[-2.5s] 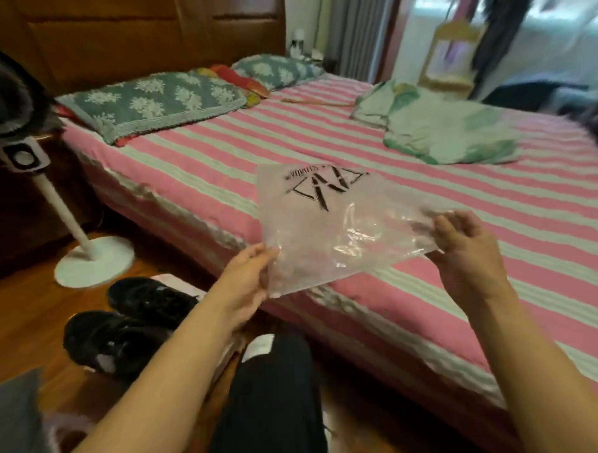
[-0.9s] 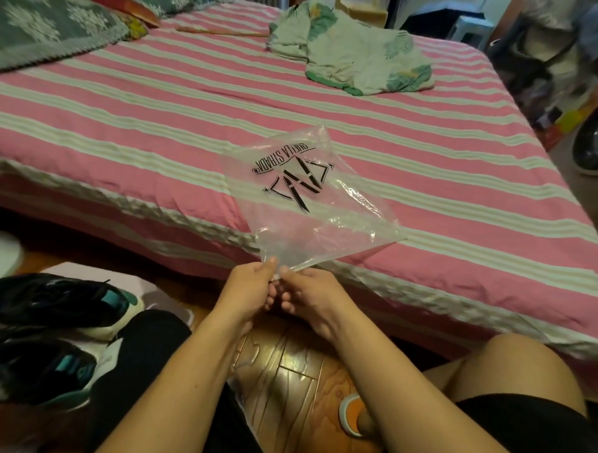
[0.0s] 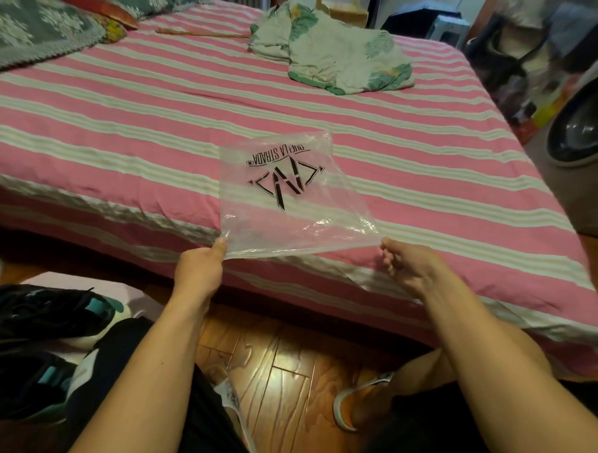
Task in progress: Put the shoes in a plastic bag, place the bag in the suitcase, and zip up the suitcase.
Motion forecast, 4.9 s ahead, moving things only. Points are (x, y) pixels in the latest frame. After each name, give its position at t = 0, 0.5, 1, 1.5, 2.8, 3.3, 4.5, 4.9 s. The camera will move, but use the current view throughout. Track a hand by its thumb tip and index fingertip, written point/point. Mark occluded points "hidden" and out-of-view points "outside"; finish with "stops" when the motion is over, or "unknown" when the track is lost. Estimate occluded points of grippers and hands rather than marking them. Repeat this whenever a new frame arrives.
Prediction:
clear plastic bag with black logo: (290, 199) (295, 200) (285, 192) (210, 170) (222, 170) (234, 170) (258, 185) (280, 184)
black sneaker with cream sole: (54, 315) (54, 315) (54, 315) (54, 315) (310, 258) (300, 217) (277, 173) (284, 168)
left hand: (220, 233)/(218, 267) (316, 254)/(305, 260) (283, 227)/(290, 224) (145, 211)/(149, 207) (201, 207)/(199, 210) (227, 199)/(242, 184) (255, 182)/(263, 168) (83, 305)/(68, 312)
right hand: (380, 241)/(381, 245) (387, 245)/(387, 249) (336, 215)/(326, 225) (231, 204)/(233, 209) (364, 282)/(365, 268) (330, 230)/(338, 221) (295, 179)/(318, 131) (253, 248)/(230, 217)

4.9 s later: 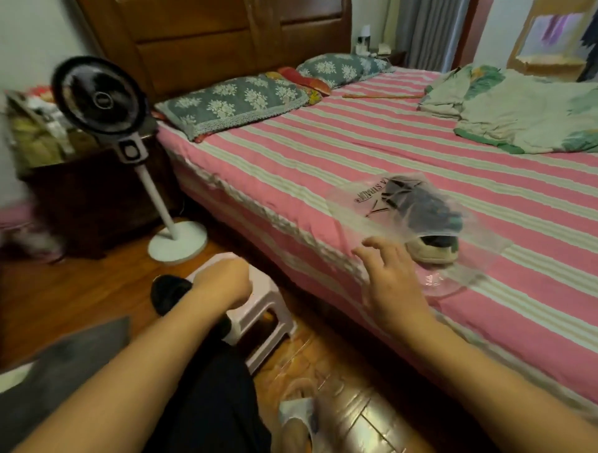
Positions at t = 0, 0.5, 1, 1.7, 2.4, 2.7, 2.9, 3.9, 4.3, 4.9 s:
clear plastic bag with black logo: (419, 229) (419, 229) (419, 229) (407, 222) (401, 219) (404, 218) (398, 226) (393, 239) stops
black sneaker with cream sole: (179, 297) (180, 298) (189, 302) (568, 387) (410, 244) (387, 210) (386, 224) stops
left hand: (247, 279)/(238, 281) (217, 312)/(197, 289) (236, 304)/(229, 294) (411, 264)/(390, 250) (396, 231)/(383, 247) (398, 222)/(389, 235) (388, 273)/(382, 270) (473, 292)/(489, 302) (480, 292)/(491, 302) (451, 282)/(449, 284)
right hand: (373, 281)/(361, 248) (313, 310)/(300, 294) (321, 325)/(309, 309) outside (404, 265)/(441, 245) (396, 247)/(400, 235) (421, 284)/(401, 268) (481, 300)/(481, 303) (482, 298)/(481, 304) (491, 290)/(492, 300)

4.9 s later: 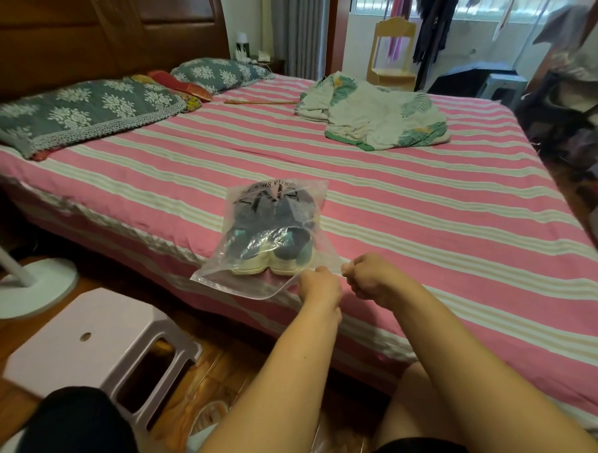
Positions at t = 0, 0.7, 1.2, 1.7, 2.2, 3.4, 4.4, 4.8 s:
clear plastic bag with black logo: (271, 238) (275, 237) (272, 236) (496, 227) outside hidden hidden hidden
black sneaker with cream sole: (293, 232) (293, 232) (291, 225) (553, 215) outside hidden hidden hidden
black sneaker with cream sole: (250, 232) (250, 232) (246, 233) (482, 214) outside hidden hidden hidden
dark gray plastic zip bag: outside outside outside outside outside outside (73, 336) (98, 339)
left hand: (316, 272)/(317, 273) (195, 296)/(207, 302) (255, 219)/(263, 242) (501, 275)/(461, 239) outside outside outside (16, 430)/(30, 409)
right hand: (345, 272)/(344, 280) (363, 269)/(366, 276) (312, 261)/(306, 253) outside/(571, 291) outside (120, 349)/(107, 351) (74, 313)/(59, 287) (187, 320)/(188, 330)

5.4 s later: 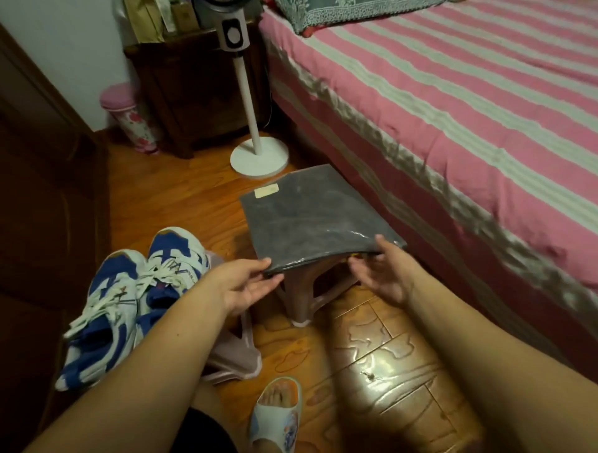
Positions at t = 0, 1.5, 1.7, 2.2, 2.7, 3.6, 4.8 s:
dark gray plastic zip bag: (316, 217) (309, 210) (316, 207) (295, 213) (300, 221) (313, 209) (307, 220)
blue and white sneaker: (171, 276) (171, 276) (171, 276) (171, 276) (190, 295) (461, 307) (446, 290)
left hand: (275, 265)/(276, 264) (252, 244)/(239, 248) (303, 257)/(288, 228) (270, 276)/(265, 258) (182, 291)/(177, 283) (321, 252)/(316, 255) (304, 271)/(300, 266)
right hand: (367, 239)/(353, 253) (390, 240)/(386, 240) (392, 235)/(390, 239) (334, 258)/(336, 261) (262, 305)/(266, 262) (493, 326)/(511, 292) (461, 298)/(490, 272)

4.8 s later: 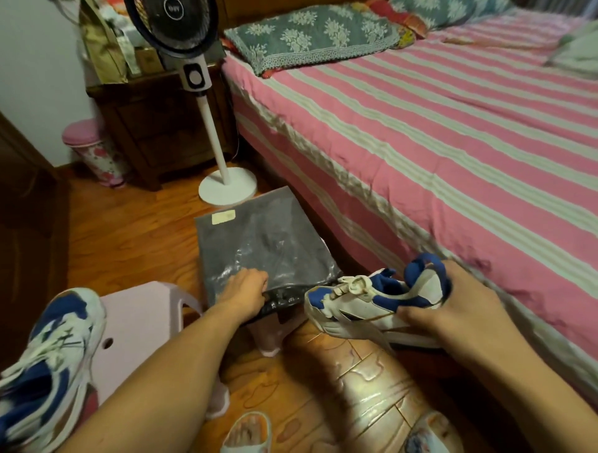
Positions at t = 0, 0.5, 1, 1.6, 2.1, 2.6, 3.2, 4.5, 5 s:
dark gray plastic zip bag: (263, 248) (262, 246) (259, 230) (256, 216) (252, 211) (249, 222) (236, 253) (257, 216) (258, 212)
blue and white sneaker: (378, 306) (355, 292) (312, 268) (290, 223) (288, 215) (284, 209) stops
blue and white sneaker: (49, 364) (49, 364) (49, 364) (49, 364) (49, 364) (49, 364) (67, 366) (276, 238) (248, 223)
left hand: (264, 297)/(259, 293) (274, 282)/(277, 271) (301, 228)/(309, 223) (281, 232)/(282, 206) (278, 236)/(284, 204) (262, 258)/(254, 233) (63, 367)/(50, 367) (265, 258)/(264, 251) (267, 266)/(270, 251)
right hand: (394, 313)/(417, 286) (371, 306)/(391, 278) (302, 290)/(319, 262) (289, 256)/(305, 240) (304, 244)/(312, 249) (278, 287)/(269, 285) (102, 394)/(111, 336) (278, 262)/(302, 235) (279, 258)/(276, 255)

